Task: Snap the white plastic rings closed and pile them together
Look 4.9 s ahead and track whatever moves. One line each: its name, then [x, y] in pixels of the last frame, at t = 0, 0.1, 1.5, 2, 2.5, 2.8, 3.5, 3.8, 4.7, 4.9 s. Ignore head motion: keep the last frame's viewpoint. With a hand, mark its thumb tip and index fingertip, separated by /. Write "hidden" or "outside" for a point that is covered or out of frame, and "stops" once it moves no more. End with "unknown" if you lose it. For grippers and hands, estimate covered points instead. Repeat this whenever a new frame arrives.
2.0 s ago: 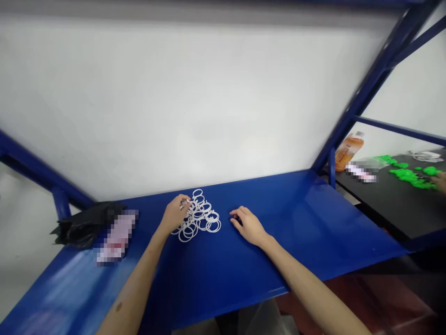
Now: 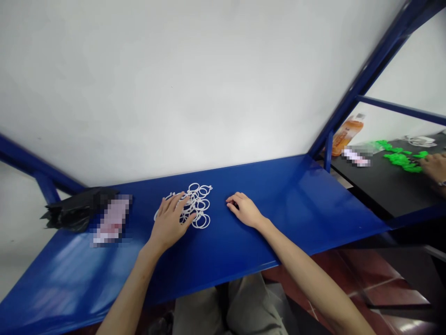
pile of white plastic rings: [190, 206] [189, 207] [185, 210] [179, 212] stops
white plastic ring: hidden hidden [202, 221] [202, 221] [205, 215] [219, 203] [217, 215] [216, 217] hidden hidden
left hand: [193, 212]/[191, 197] [193, 217]/[187, 197] [163, 219]/[164, 210] [168, 215]/[171, 210] [203, 222]/[206, 221] [215, 209]/[219, 210] [211, 210]/[215, 205] [210, 212]/[217, 205] [215, 188]/[215, 188] [221, 194]/[223, 194]
right hand: [229, 204]/[227, 204] [229, 204]/[227, 204] [229, 203]/[228, 204] [230, 202]/[228, 204] [229, 202]/[227, 204] [225, 204]/[224, 200] [218, 213]/[219, 215] [218, 217]/[216, 220] [240, 192]/[238, 189] [234, 196]/[232, 189]

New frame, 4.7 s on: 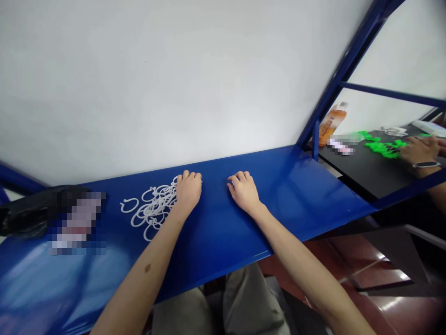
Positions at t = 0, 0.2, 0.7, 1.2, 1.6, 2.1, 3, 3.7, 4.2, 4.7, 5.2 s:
white plastic ring: hidden [206, 183] [203, 201] [207, 203] [208, 206] [231, 181] stops
white plastic ring: hidden hidden hidden hidden hidden hidden [212, 197] [221, 185] [216, 193] [213, 199] [214, 206]
left hand: [203, 180]/[203, 181] [209, 184]/[211, 185] [201, 195]/[201, 192] [204, 196]/[204, 192] [200, 201]/[207, 196] [204, 199]/[200, 186] [209, 203]/[214, 203] [209, 203]/[206, 202] [209, 202]/[211, 197] [208, 199]/[211, 200] [208, 202]/[208, 202]
right hand: [229, 183]/[227, 180] [223, 187]/[221, 179] [208, 200]/[207, 194] [210, 198]/[210, 201] [209, 205]/[207, 207] [230, 178]/[227, 177] [213, 192]/[213, 190] [225, 182]/[222, 178] [218, 189]/[210, 184] [213, 196]/[205, 190] [211, 199]/[209, 201]

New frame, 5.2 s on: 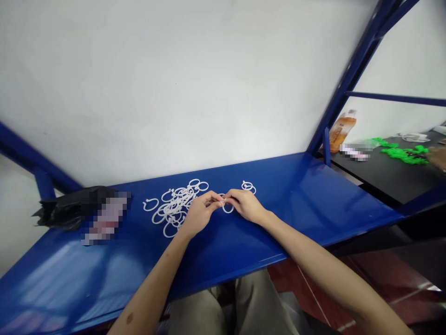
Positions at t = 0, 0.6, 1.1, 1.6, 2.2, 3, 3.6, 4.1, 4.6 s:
white plastic ring: [228, 206] [222, 203] [222, 201] [222, 205] [221, 204] [249, 186] hidden hidden hidden
white plastic ring: [221, 199] [221, 199] [221, 199] [221, 199] [221, 199] [222, 201] [224, 195] [229, 205] [227, 208]
left hand: [223, 202]/[223, 201] [220, 193]/[217, 195] [221, 196]/[219, 196] [218, 201]/[217, 202] [219, 198]/[218, 197] [224, 205]/[220, 197] [226, 200]/[222, 190] [226, 198]/[222, 202] [225, 201]/[223, 206]
right hand: [225, 199]/[224, 201] [223, 198]/[224, 199] [223, 197]/[224, 200] [220, 204]/[223, 206] [221, 201]/[223, 203] [255, 180]/[254, 184] [228, 193]/[226, 190] [228, 198]/[225, 200] [227, 200]/[223, 203]

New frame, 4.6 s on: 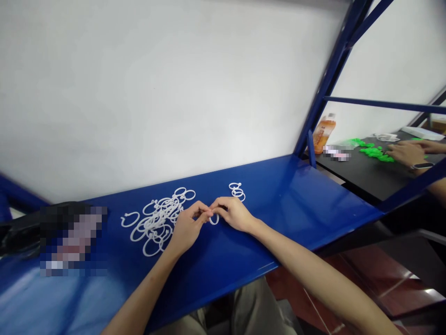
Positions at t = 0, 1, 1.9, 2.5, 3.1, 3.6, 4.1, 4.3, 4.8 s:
white plastic ring: [214, 218] [220, 190] hidden hidden hidden hidden hidden hidden hidden
white plastic ring: [189, 195] [189, 195] [217, 202] [220, 209] [220, 213] [228, 196] [239, 195] [239, 195] hidden
white plastic ring: hidden hidden [177, 192] [177, 192] [177, 192] [177, 192] [190, 195] [192, 193] [213, 200]
left hand: [211, 210]/[209, 215] [208, 205]/[207, 195] [215, 210]/[223, 208] [213, 202]/[213, 200] [208, 207]/[212, 208] [207, 202]/[208, 198] [190, 199]/[193, 193] [193, 198]/[198, 193] [212, 208]/[217, 207]
right hand: [213, 208]/[210, 213] [227, 191]/[225, 192] [224, 192]/[223, 192] [217, 202]/[214, 205] [216, 207]/[214, 210] [227, 192]/[222, 193] [249, 184]/[247, 185] [251, 182]/[248, 184] [220, 196]/[220, 199]

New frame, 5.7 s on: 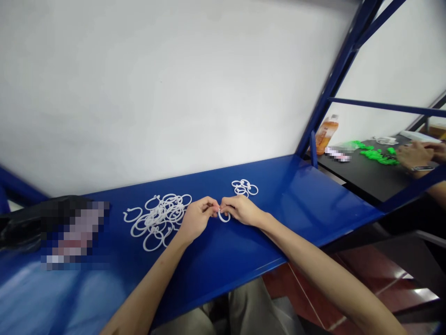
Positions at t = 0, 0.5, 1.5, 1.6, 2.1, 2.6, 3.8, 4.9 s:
white plastic ring: [224, 214] [242, 192] hidden hidden hidden hidden hidden hidden
white plastic ring: [185, 200] [198, 200] [221, 201] [222, 201] [219, 207] [221, 214] hidden hidden
white plastic ring: hidden hidden hidden hidden hidden hidden [214, 202] [226, 195]
left hand: [216, 207]/[218, 209] [202, 196]/[204, 191] [215, 205]/[220, 207] [216, 205]/[221, 208] [215, 200]/[216, 197] [217, 205]/[218, 209] [216, 204]/[220, 202] [224, 201]/[223, 202]
right hand: [222, 208]/[221, 215] [238, 185]/[240, 187] [222, 200]/[221, 197] [223, 200]/[223, 198] [220, 202]/[221, 202] [221, 206]/[222, 211] [231, 192]/[228, 195] [223, 197]/[224, 197]

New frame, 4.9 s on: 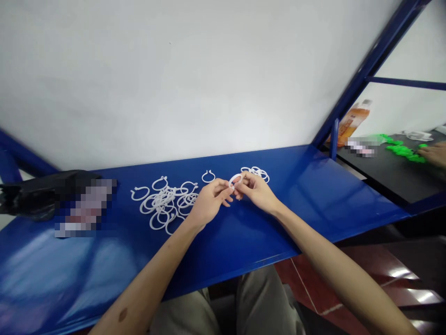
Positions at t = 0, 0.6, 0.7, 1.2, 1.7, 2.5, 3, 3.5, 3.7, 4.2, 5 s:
white plastic ring: [236, 181] [235, 189] [235, 191] [246, 173] hidden hidden hidden hidden hidden hidden hidden
white plastic ring: [208, 177] [208, 177] [208, 177] [211, 176] [222, 188] [231, 196] [227, 198] [244, 171] [239, 171] [238, 173] [244, 172]
left hand: [234, 187]/[233, 188] [224, 189]/[228, 192] [222, 190]/[228, 195] [220, 186]/[216, 175] [228, 193]/[220, 188] [228, 186]/[228, 188] [224, 188]/[227, 193] [204, 185]/[199, 182] [203, 188]/[201, 184] [206, 189]/[204, 185] [218, 189]/[219, 187]
right hand: [233, 183]/[234, 183] [229, 197]/[227, 185] [228, 201]/[227, 188] [239, 179]/[242, 169] [246, 169]/[252, 164] [231, 188]/[231, 192] [229, 193]/[228, 195] [247, 173]/[244, 175] [248, 172]/[245, 173] [244, 176]/[240, 171] [248, 175]/[248, 172]

